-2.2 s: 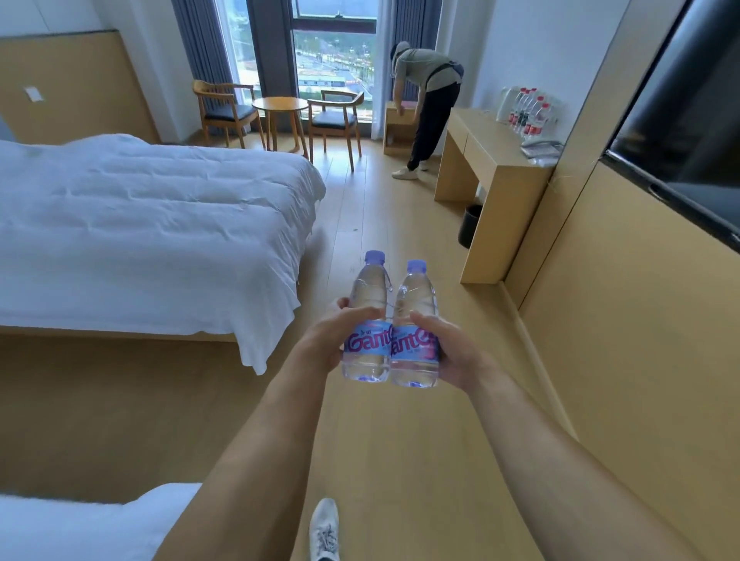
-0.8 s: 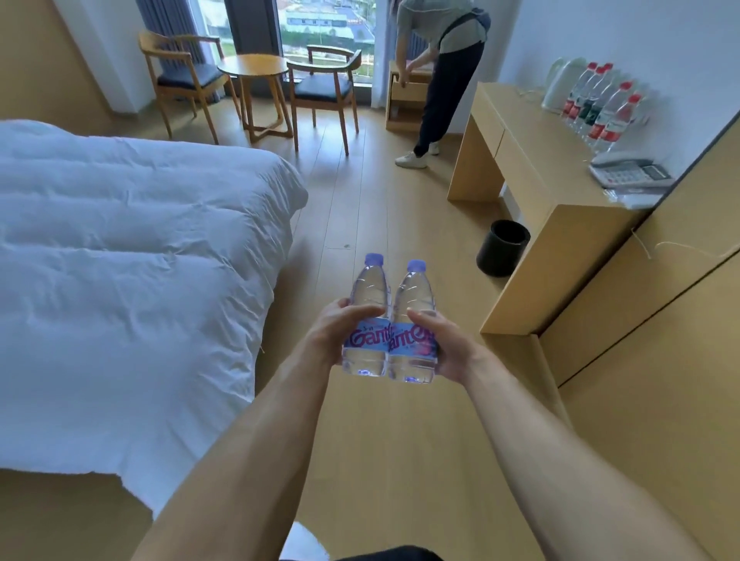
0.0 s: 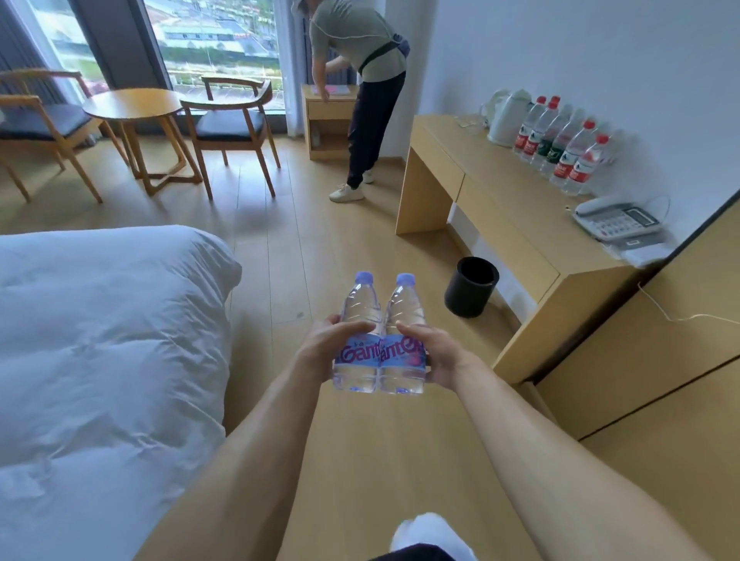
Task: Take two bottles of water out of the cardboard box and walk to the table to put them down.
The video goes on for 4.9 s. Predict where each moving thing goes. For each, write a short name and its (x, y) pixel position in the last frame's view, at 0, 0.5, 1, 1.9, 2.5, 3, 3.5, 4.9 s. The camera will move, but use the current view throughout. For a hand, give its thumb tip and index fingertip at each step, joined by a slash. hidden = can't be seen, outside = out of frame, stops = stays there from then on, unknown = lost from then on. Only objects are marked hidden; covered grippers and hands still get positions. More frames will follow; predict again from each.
purple-capped Ganten water bottle: (358, 335) (341, 240) (355, 186) (432, 115) (477, 109) (507, 114) (506, 116) (512, 120)
purple-capped Ganten water bottle: (404, 337) (373, 247) (379, 194) (449, 130) (488, 126) (515, 133) stops
left hand: (378, 329)/(363, 324) (355, 237)/(342, 240) (365, 184)/(354, 188) (442, 120)/(439, 129) (482, 119)/(482, 120) (504, 125)/(513, 126) (499, 133)/(514, 123) (508, 133)/(517, 125)
right hand: (393, 329)/(394, 334) (364, 240)/(365, 249) (372, 188)/(372, 197) (449, 130)/(448, 137) (486, 123)/(489, 135) (509, 136)/(521, 141) stops

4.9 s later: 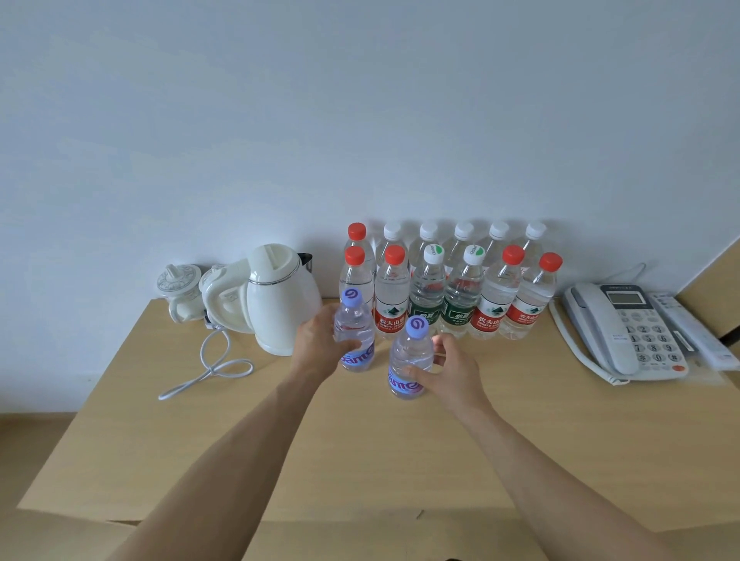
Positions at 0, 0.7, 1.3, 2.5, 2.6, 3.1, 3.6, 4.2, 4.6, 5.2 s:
purple-capped Ganten water bottle: (412, 359) (404, 338) (394, 331) (395, 331) (395, 331) (395, 332) (393, 332) (393, 332) hidden hidden
left hand: (356, 346)/(342, 315) (358, 344)/(342, 319) (360, 340)/(342, 313) (358, 332)/(342, 312) (358, 332)/(342, 313) (340, 332)/(340, 314) (398, 235)/(392, 223) (739, 382)/(723, 361) outside outside
right hand: (400, 372)/(427, 354) (399, 346)/(417, 330) (388, 336)/(407, 312) (391, 331)/(406, 308) (390, 330)/(406, 308) (393, 335)/(407, 307) (457, 296)/(466, 285) outside outside unknown

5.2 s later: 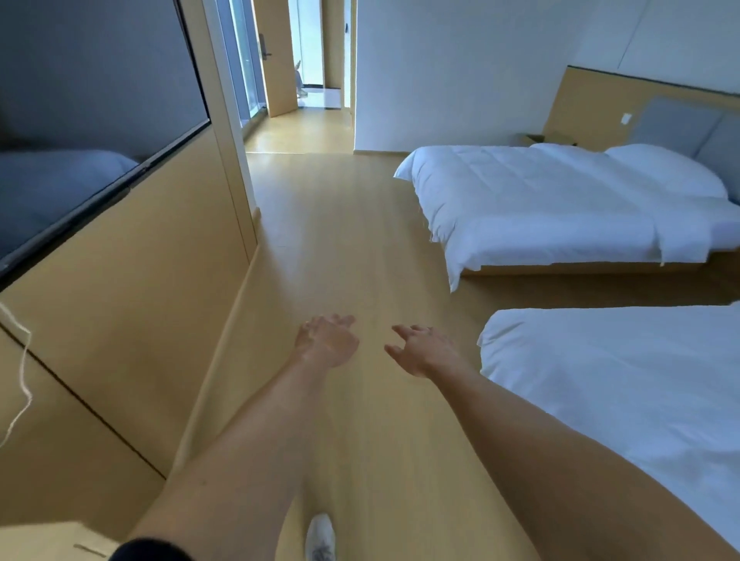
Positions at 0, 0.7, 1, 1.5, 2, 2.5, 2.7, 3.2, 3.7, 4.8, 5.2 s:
left hand: (351, 335)/(350, 317) (360, 235)/(364, 232) (362, 208)/(364, 207) (360, 173)/(361, 173) (353, 149)/(355, 150) (353, 138)/(354, 139) (353, 128)/(354, 129) (357, 121)/(358, 122) (356, 112)/(358, 114) (371, 100)/(373, 102) (388, 94)/(391, 96)
right hand: (386, 343)/(395, 325) (378, 235)/(386, 232) (379, 214)/(385, 213) (373, 177)/(377, 178) (365, 151)/(370, 152) (364, 141)/(369, 142) (366, 133)/(369, 134) (366, 125)/(369, 127) (361, 113)/(365, 115) (377, 101)/(380, 104) (392, 98)/(396, 101)

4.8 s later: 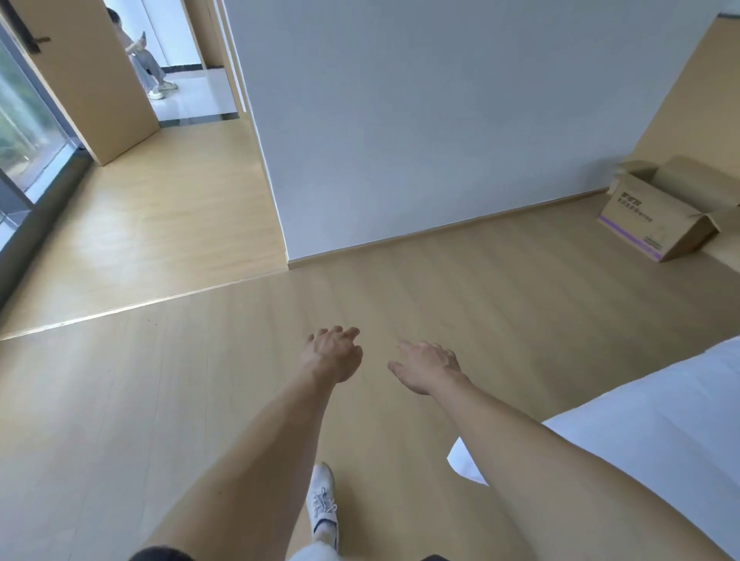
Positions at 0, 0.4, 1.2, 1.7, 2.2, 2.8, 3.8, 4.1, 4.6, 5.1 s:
left hand: (355, 345)/(356, 330) (400, 246)/(406, 241) (497, 175)/(502, 176) (540, 163)/(543, 164) (581, 133)/(585, 136) (620, 116)/(622, 118) (685, 113)/(686, 118) (688, 119)/(687, 124) (695, 134)/(691, 138) (666, 170)/(664, 171)
right hand: (391, 362)/(400, 347) (423, 268)/(435, 266) (511, 193)/(520, 196) (553, 174)/(563, 178) (590, 136)/(603, 138) (634, 125)/(644, 130) (702, 118)/(711, 124) (707, 125)/(714, 133) (714, 142)/(717, 151) (686, 176)/(689, 183)

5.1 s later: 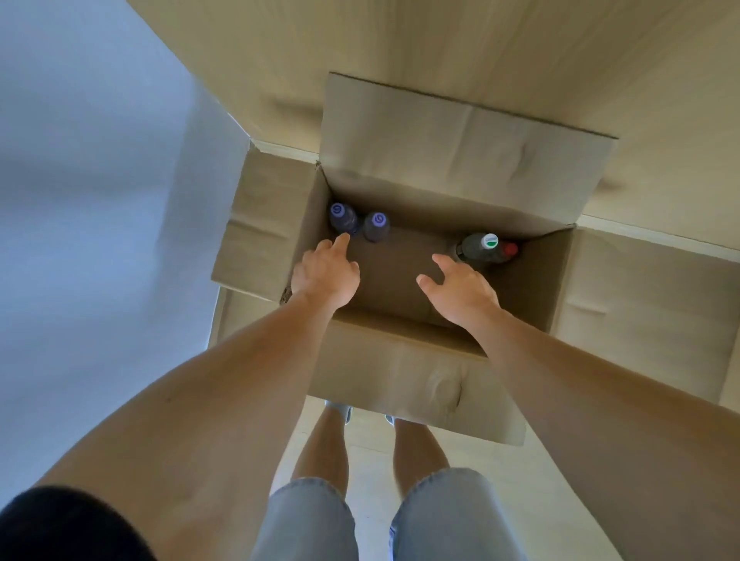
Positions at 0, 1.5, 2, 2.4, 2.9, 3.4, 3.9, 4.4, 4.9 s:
purple-capped Ganten water bottle: (343, 219) (343, 216) (351, 221) (400, 247) (399, 252) (400, 248) (418, 211) outside hidden
purple-capped Ganten water bottle: (376, 227) (373, 227) (394, 237) (425, 253) (426, 257) (432, 256) (475, 223) outside hidden
left hand: (352, 257)/(342, 229) (347, 210)/(331, 216) (354, 215)/(339, 221) (400, 245)/(388, 240) (397, 271)/(396, 234) (406, 259)/(407, 240) (432, 189)/(433, 210) outside unknown
right hand: (421, 272)/(435, 251) (370, 229)/(383, 218) (393, 239)/(403, 226) (426, 258)/(436, 244) (418, 274)/(435, 244) (425, 265)/(431, 247) (476, 206)/(456, 208) outside/(702, 11) unknown

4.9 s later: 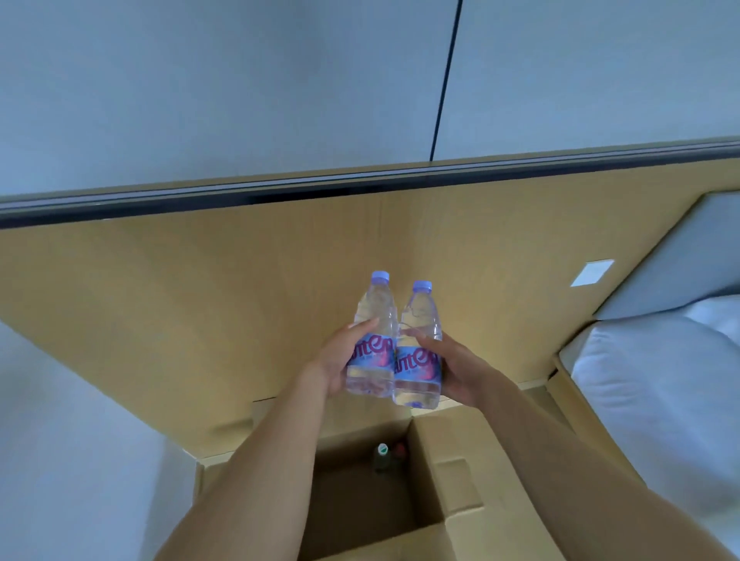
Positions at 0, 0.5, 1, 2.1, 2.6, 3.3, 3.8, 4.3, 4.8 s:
purple-capped Ganten water bottle: (373, 338) (432, 373) (543, 521) hidden hidden hidden hidden hidden hidden
purple-capped Ganten water bottle: (419, 348) (483, 402) outside hidden hidden hidden hidden hidden hidden
left hand: (382, 324)/(383, 335) (449, 368)/(442, 368) (576, 540)/(565, 537) unknown
right hand: (410, 340)/(405, 332) (474, 389)/(467, 388) outside/(582, 558) unknown

